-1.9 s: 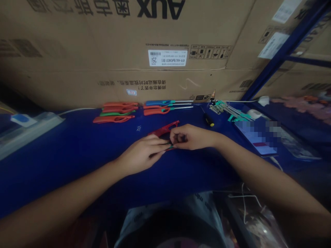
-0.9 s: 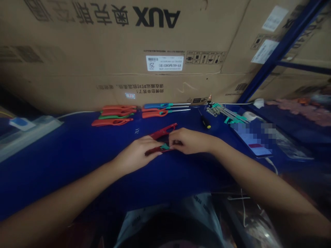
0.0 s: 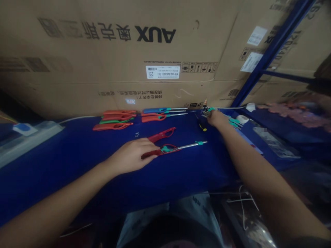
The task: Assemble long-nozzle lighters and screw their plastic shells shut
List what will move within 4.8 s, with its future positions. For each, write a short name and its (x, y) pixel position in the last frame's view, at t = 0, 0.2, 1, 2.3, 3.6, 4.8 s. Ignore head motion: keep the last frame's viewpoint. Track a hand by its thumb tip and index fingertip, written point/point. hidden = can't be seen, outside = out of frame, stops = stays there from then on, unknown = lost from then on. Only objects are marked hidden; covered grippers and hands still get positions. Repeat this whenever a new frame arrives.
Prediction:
left hand: (156, 156)/(162, 152) (157, 155)/(163, 152) (160, 146)/(161, 140) (158, 145)/(160, 143) (159, 150)/(161, 145) (160, 150)/(163, 146)
right hand: (208, 119)/(209, 116) (207, 120)/(209, 117) (160, 148)/(161, 144) (161, 147)/(164, 146) stops

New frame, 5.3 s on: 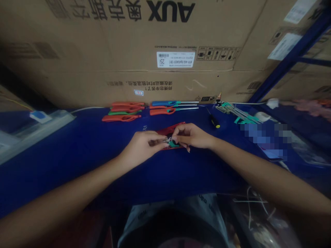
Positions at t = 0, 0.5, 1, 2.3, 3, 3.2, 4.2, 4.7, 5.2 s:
red long-nozzle lighter body: (171, 146) (171, 146) (171, 146) (169, 146) (167, 146) (167, 146) (164, 146) (166, 146) (169, 146)
small lighter igniter part: (169, 141) (169, 141) (169, 140) (165, 145) (163, 145) (162, 145) (161, 145) (162, 146) (166, 147)
left hand: (168, 145)/(169, 140) (169, 144)/(171, 144) (170, 144)/(172, 143) (163, 148)/(164, 145) (157, 147)/(160, 145) (158, 148)/(160, 145) (158, 148)/(156, 147) (158, 149)/(158, 147) (163, 149)/(166, 144)
right hand: (171, 140)/(174, 141) (170, 141)/(173, 142) (170, 140)/(173, 141) (176, 138)/(171, 137) (176, 147)/(164, 140) (175, 149)/(165, 141) (175, 155)/(161, 145) (175, 150)/(163, 143) (178, 147)/(176, 148)

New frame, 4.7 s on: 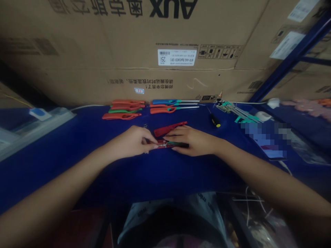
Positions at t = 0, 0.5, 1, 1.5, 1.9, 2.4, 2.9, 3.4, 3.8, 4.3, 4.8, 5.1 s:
red long-nozzle lighter body: (166, 145) (169, 144) (171, 145) (171, 145) (171, 145) (172, 144) (174, 145) (171, 146) stops
red plastic shell cover: (169, 129) (169, 129) (169, 129) (169, 129) (169, 129) (170, 129) (175, 124) (174, 135) (170, 141) (170, 144) stops
left hand: (158, 147)/(158, 145) (163, 147)/(167, 143) (165, 149)/(174, 146) (165, 148)/(174, 146) (165, 148)/(174, 147) (165, 148)/(174, 147) (166, 151)/(177, 149) (162, 140)/(169, 131) (160, 147)/(167, 140) (162, 150)/(166, 145) stops
right hand: (175, 149)/(164, 142) (178, 145)/(176, 146) (178, 145)/(177, 146) (180, 145)/(177, 147) (182, 144)/(176, 146) (185, 130)/(178, 129) (185, 128)/(184, 128) (178, 129)/(179, 130) (178, 146)/(171, 137) (178, 152)/(172, 142) stops

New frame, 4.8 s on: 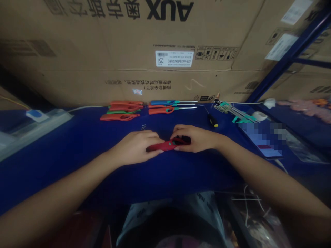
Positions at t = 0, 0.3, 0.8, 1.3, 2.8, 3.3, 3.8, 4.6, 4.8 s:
red long-nozzle lighter body: (168, 146) (168, 146) (168, 146) (168, 146) (168, 136) (168, 131) (167, 128) (166, 140) (165, 135)
red plastic shell cover: (167, 145) (167, 145) (167, 145) (167, 145) (167, 134) (167, 130) (166, 126) (165, 139) (164, 134)
left hand: (160, 150)/(165, 145) (159, 150)/(164, 145) (160, 151)/(165, 146) (159, 150)/(164, 145) (160, 141)/(162, 136) (157, 138)/(159, 132) (157, 135)/(158, 122) (161, 145)/(164, 141) (157, 141)/(161, 137)
right hand: (177, 150)/(170, 143) (176, 150)/(170, 143) (176, 150)/(170, 144) (176, 150)/(170, 143) (178, 138)/(177, 138) (181, 134)/(178, 131) (182, 128)/(185, 130) (173, 143)/(165, 140) (178, 138)/(175, 136)

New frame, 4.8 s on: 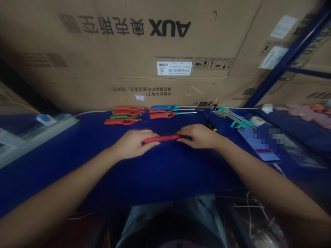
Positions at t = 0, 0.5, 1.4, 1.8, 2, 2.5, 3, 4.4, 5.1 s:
red long-nozzle lighter body: (165, 138) (165, 138) (161, 136) (162, 142) (165, 142) (171, 144) (174, 146) (173, 148) (172, 145)
red plastic shell cover: (164, 138) (164, 138) (160, 135) (160, 140) (164, 141) (170, 144) (173, 146) (172, 147) (172, 144)
black and yellow screwdriver: (211, 125) (211, 125) (211, 125) (211, 125) (211, 125) (211, 125) (194, 103) (144, 98) (163, 110)
left hand: (158, 144)/(161, 140) (158, 143)/(161, 138) (158, 142)/(157, 140) (159, 147)/(157, 147) (162, 147)/(164, 142) (161, 151)/(167, 142) (165, 154)/(169, 145) (163, 156)/(169, 146) (159, 140)/(160, 136)
right hand: (178, 141)/(175, 139) (176, 141)/(174, 137) (177, 136)/(173, 133) (177, 141)/(175, 141) (180, 141)/(180, 142) (200, 125)/(205, 120) (198, 112)/(195, 114) (178, 106)/(177, 110) (182, 114)/(182, 119)

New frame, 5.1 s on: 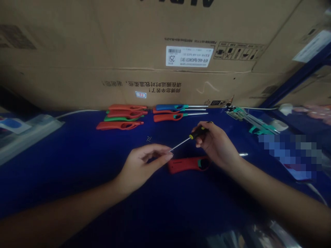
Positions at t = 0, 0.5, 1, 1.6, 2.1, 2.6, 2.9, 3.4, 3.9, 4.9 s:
red long-nozzle lighter body: (189, 164) (189, 164) (189, 164) (189, 164) (189, 165) (186, 165) (185, 166) (184, 166) (184, 166) (174, 170)
red plastic shell cover: (188, 163) (188, 163) (188, 163) (188, 164) (187, 165) (185, 164) (184, 165) (183, 165) (182, 165) (174, 169)
black and yellow screwdriver: (197, 133) (197, 136) (196, 137) hidden (196, 150) (196, 143) (194, 145) (190, 149) (191, 150) (188, 153)
left hand: (171, 157)/(171, 150) (171, 160)/(172, 159) (172, 161)/(173, 162) (176, 167)/(177, 170) (177, 171)/(178, 171) (174, 176)/(181, 159) (174, 175)/(180, 161) (175, 174)/(180, 161) (176, 175)/(181, 162) (176, 174)/(182, 166)
right hand: (200, 121)/(199, 127) (200, 122)/(201, 129) (201, 123)/(203, 127) (189, 140)/(193, 111) (190, 160)/(181, 116) (188, 154)/(191, 119) (187, 157)/(190, 125) (185, 161)/(184, 137) (181, 157)/(177, 129) (192, 160)/(176, 140)

